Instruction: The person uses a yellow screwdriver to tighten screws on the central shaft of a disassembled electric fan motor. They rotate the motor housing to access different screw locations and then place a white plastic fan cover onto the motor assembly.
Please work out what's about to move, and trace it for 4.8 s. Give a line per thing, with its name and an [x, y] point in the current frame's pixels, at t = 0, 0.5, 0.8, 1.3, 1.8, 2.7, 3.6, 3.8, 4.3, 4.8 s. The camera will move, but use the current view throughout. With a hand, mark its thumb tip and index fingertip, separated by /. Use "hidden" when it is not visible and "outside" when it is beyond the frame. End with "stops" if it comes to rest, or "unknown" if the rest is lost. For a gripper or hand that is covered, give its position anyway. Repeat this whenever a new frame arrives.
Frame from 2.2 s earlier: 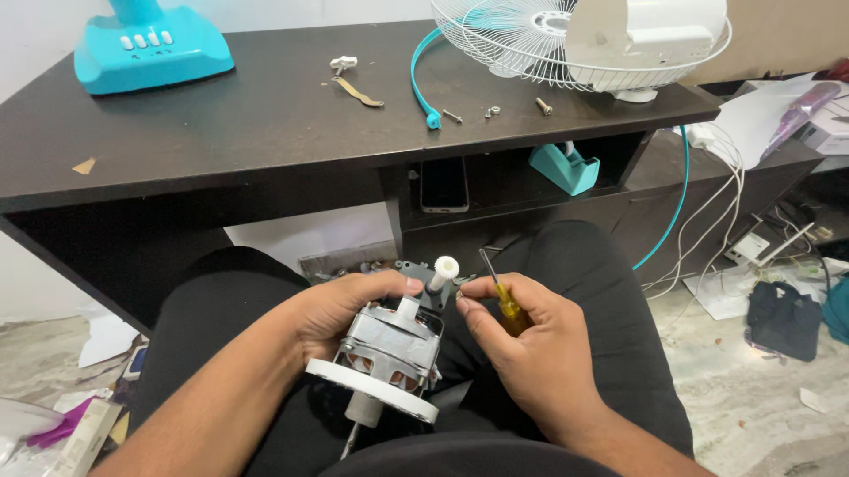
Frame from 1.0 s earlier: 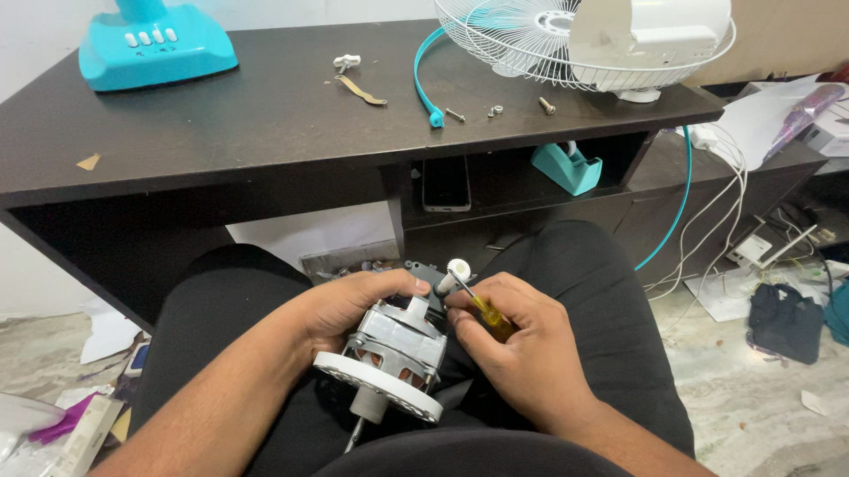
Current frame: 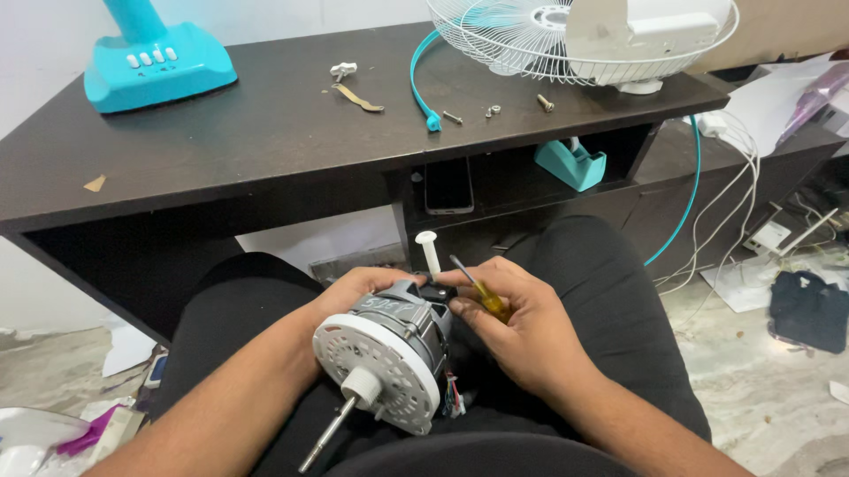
yellow screwdriver: [487, 295] [480, 306] [482, 307] [486, 301] [487, 300] [482, 301] [478, 282] [487, 286] [508, 278] [489, 248]
left hand: [416, 277]/[424, 293] [419, 284]/[428, 302] [426, 286]/[435, 309] [416, 285]/[424, 307] [420, 286]/[429, 309] [419, 275]/[429, 306] [423, 276]/[435, 306] [424, 280]/[433, 302] stops
right hand: [453, 310]/[440, 283] [456, 314]/[447, 298] [458, 315]/[451, 299] [455, 315]/[452, 306] [458, 316]/[453, 304] [458, 316]/[449, 298] [478, 298]/[465, 276] [496, 305]/[470, 262] [492, 291]/[499, 273] [480, 263]/[478, 243]

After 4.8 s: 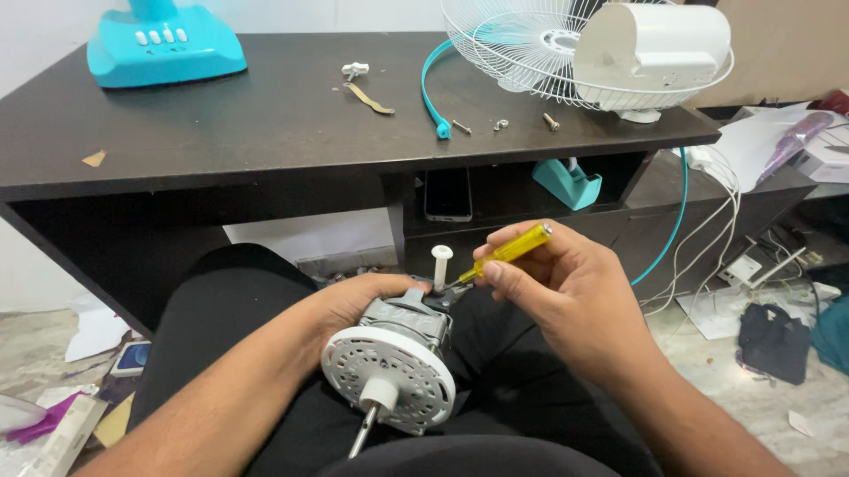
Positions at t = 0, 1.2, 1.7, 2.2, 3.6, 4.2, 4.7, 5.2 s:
yellow screwdriver: [501, 257] [478, 242] [472, 251] [471, 252] [469, 250] [475, 255] [479, 255] [523, 257]
right hand: [491, 271]/[490, 251] [472, 264]/[471, 186] [473, 251]/[460, 220] [477, 228]/[481, 185] [455, 240]/[484, 211] [469, 245]/[480, 199] [484, 237]/[485, 204] [536, 242]/[563, 241]

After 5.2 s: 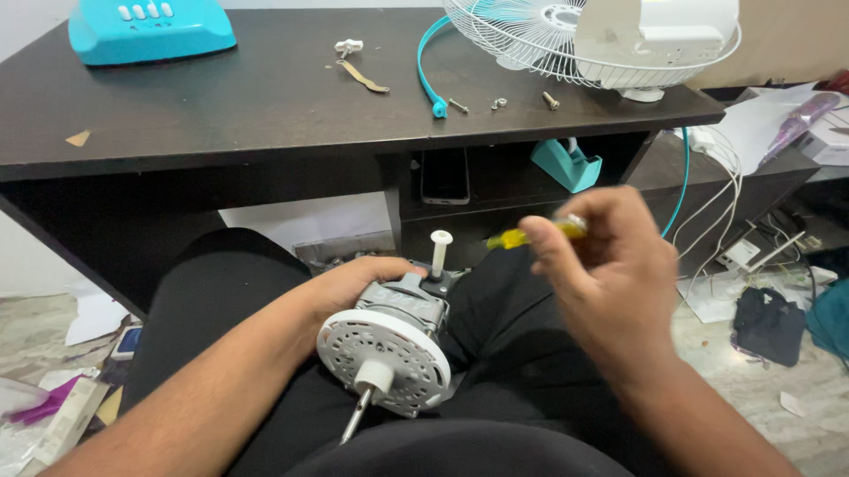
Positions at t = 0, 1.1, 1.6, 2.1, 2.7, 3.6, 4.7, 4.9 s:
yellow screwdriver: [521, 237] [411, 165] [332, 100] [340, 102] stops
electric fan motor: [393, 337] [388, 333] [390, 338] [389, 337] [408, 348] [412, 341] [464, 356] [457, 359]
white plastic motor cover: [655, 37] [655, 37] [655, 37] [655, 37] [634, 25] hidden [677, 335] [675, 352]
left hand: [417, 271]/[428, 292] [402, 265]/[421, 283] [412, 271]/[421, 289] [410, 266]/[424, 291] [426, 286]/[438, 313] [421, 281]/[438, 313] [479, 246]/[488, 326] [470, 246]/[476, 319]
right hand: [534, 224]/[562, 224] [439, 194]/[454, 194] [338, 101]/[359, 92] outside [610, 8]/outside outside [688, 274]/[704, 273] [695, 296]/[711, 308]

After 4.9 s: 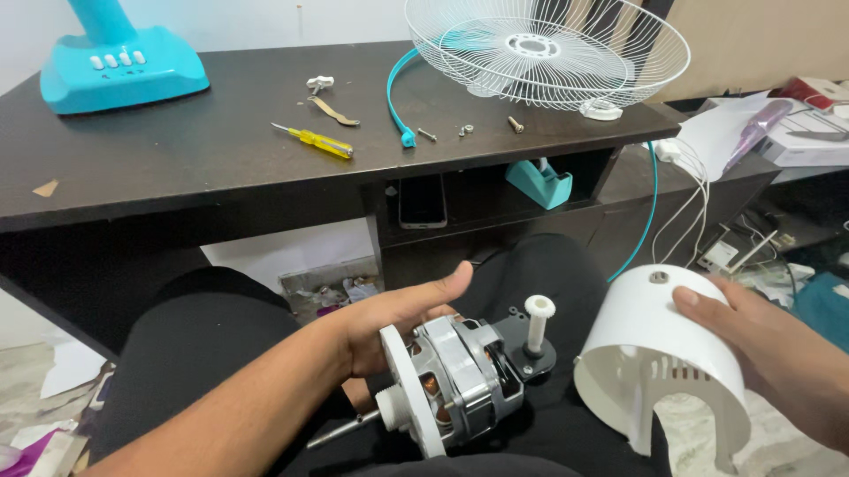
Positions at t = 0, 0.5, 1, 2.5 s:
electric fan motor: [451, 382] [446, 377] [441, 377] [422, 318]
white plastic motor cover: [662, 358] [739, 260] [566, 308] [503, 307]
left hand: [453, 268]/[467, 339] [449, 269]/[467, 333] [437, 257]/[457, 325] [424, 326]/[404, 315]
right hand: [679, 299]/[698, 309] [769, 255]/[775, 229] [603, 302]/[626, 219] [554, 278]/[547, 265]

